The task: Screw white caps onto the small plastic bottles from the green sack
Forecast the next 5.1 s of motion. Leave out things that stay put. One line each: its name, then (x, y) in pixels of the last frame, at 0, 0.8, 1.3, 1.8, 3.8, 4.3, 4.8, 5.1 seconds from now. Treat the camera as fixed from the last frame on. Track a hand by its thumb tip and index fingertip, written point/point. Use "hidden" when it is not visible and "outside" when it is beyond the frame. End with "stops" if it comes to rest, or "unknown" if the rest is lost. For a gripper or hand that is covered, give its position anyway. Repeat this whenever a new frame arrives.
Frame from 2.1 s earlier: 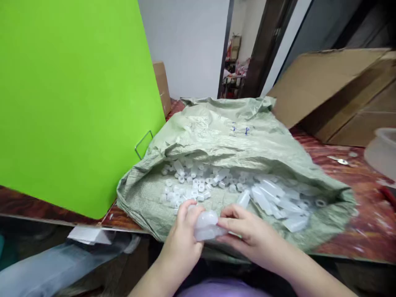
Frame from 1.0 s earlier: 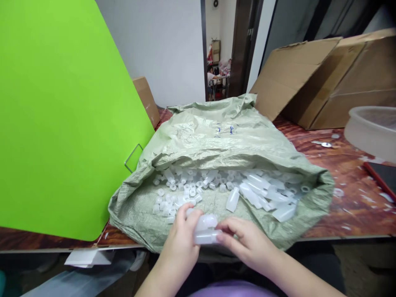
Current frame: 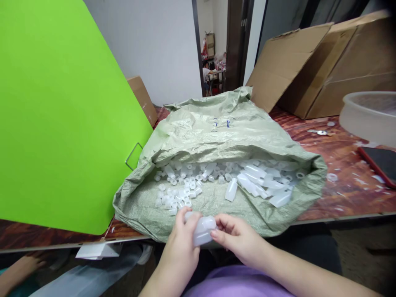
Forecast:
bunch of small translucent plastic bottles: (201, 229) (205, 267) hidden hidden hidden hidden hidden hidden
bunch of small translucent plastic bottles: hidden hidden hidden hidden hidden hidden (180, 162) (197, 187)
small white cap: hidden hidden (243, 199) (235, 208) (227, 217) (224, 215) (225, 214) (232, 200)
left hand: (189, 243)/(202, 219) (215, 286)/(218, 260) unknown
right hand: (210, 232)/(213, 236) (207, 182)/(209, 178) (242, 203)/(238, 193) (236, 213)/(230, 204) (229, 221)/(222, 215) (227, 221)/(220, 215) (227, 219)/(221, 213) (232, 204)/(226, 196)

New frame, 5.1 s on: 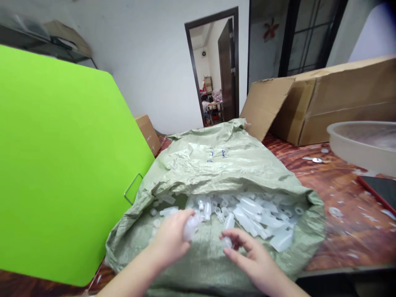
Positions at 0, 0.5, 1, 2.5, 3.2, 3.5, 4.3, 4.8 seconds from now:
bunch of small translucent plastic bottles: (191, 224) (212, 257) (210, 257) (214, 255) (213, 251) (213, 253) (216, 253) (217, 255)
small white cap: (226, 243) (225, 251) (224, 253) (228, 249) (219, 246) hidden hidden (220, 248)
left hand: (183, 239)/(194, 214) (206, 268)/(215, 241) (206, 266)/(211, 227) (208, 262)/(213, 253) (209, 259)/(211, 254) (210, 261)/(214, 256) (213, 262)/(214, 256) (213, 266)/(216, 253)
right hand: (226, 247)/(221, 236) (228, 259)/(219, 253) (225, 253)/(234, 263) (226, 248)/(225, 243) (215, 239)/(208, 231) (221, 252)/(208, 250) (217, 250)/(218, 247) (218, 254)/(214, 250)

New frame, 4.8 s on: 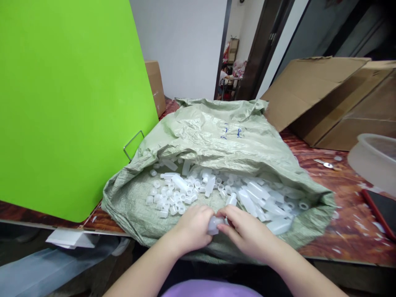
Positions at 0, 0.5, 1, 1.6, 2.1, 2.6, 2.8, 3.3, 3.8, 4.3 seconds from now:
bunch of small translucent plastic bottles: (214, 225) (213, 225) (181, 223) (188, 202) (186, 198) (185, 196) (187, 197) (182, 198) (181, 198) (178, 202)
small white cap: (222, 221) (232, 224) hidden hidden hidden hidden hidden hidden hidden hidden
small white cap: hidden hidden hidden (206, 230) (205, 218) (203, 217) (206, 216) (203, 217) (199, 219) (193, 224)
left hand: (209, 233)/(213, 223) (209, 232)/(219, 220) (198, 236)/(189, 201) (189, 190)/(189, 189) (190, 189)/(187, 191) (188, 188)/(184, 189) (190, 189)/(187, 189) (187, 190)/(184, 190) (187, 193)/(184, 193) (183, 193)/(181, 193)
right hand: (220, 226)/(216, 221) (226, 192)/(226, 192) (223, 192)/(223, 191) (212, 234)/(204, 227) (201, 222)/(206, 224) (210, 222)/(200, 213) (205, 219)/(205, 220) (202, 223)/(203, 216) (197, 220)/(201, 230) (204, 212)/(204, 211)

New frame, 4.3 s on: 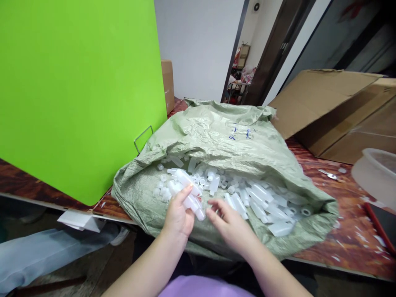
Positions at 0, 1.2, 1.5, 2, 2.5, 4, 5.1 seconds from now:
bunch of small translucent plastic bottles: (187, 193) (190, 190) (192, 189) (194, 190) (193, 191) (191, 193) (149, 273)
left hand: (192, 185)/(190, 186) (193, 185)/(192, 184) (197, 183)/(195, 185) (197, 183)/(196, 183) (198, 184)/(196, 184) (200, 190)/(198, 190) (156, 296)/(155, 271)
right hand: (210, 206)/(210, 206) (201, 212)/(199, 197) (199, 212)/(201, 201) (204, 208)/(207, 203) (204, 208)/(206, 202) (204, 208)/(204, 214) (237, 188)/(231, 185)

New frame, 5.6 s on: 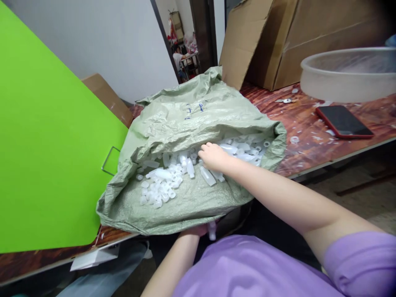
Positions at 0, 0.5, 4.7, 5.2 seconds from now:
right hand: (203, 160)/(201, 159) (215, 188)/(212, 181) unknown

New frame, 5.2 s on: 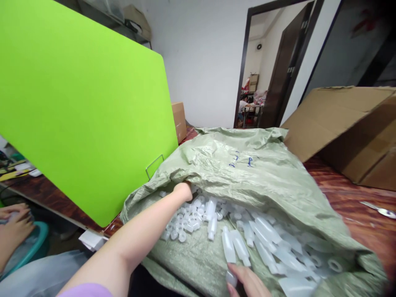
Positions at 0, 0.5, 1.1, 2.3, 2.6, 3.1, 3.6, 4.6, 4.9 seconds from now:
bunch of small translucent plastic bottles: hidden (190, 194) (200, 267) (202, 261) (204, 259) (204, 259) (203, 261) (206, 260) (208, 261)
small white cap: hidden (237, 271) hidden (215, 266) (217, 266) (216, 263) (216, 264) hidden hidden
small white cap: hidden hidden hidden hidden hidden hidden (236, 218) (216, 259) (217, 260)
left hand: (195, 191)/(193, 187) (186, 203)/(191, 191) (201, 268)/(204, 253) (202, 263)/(205, 249) (202, 263)/(205, 248) (197, 262)/(205, 246) (197, 264)/(205, 243) (204, 265)/(207, 248) (203, 266)/(207, 248)

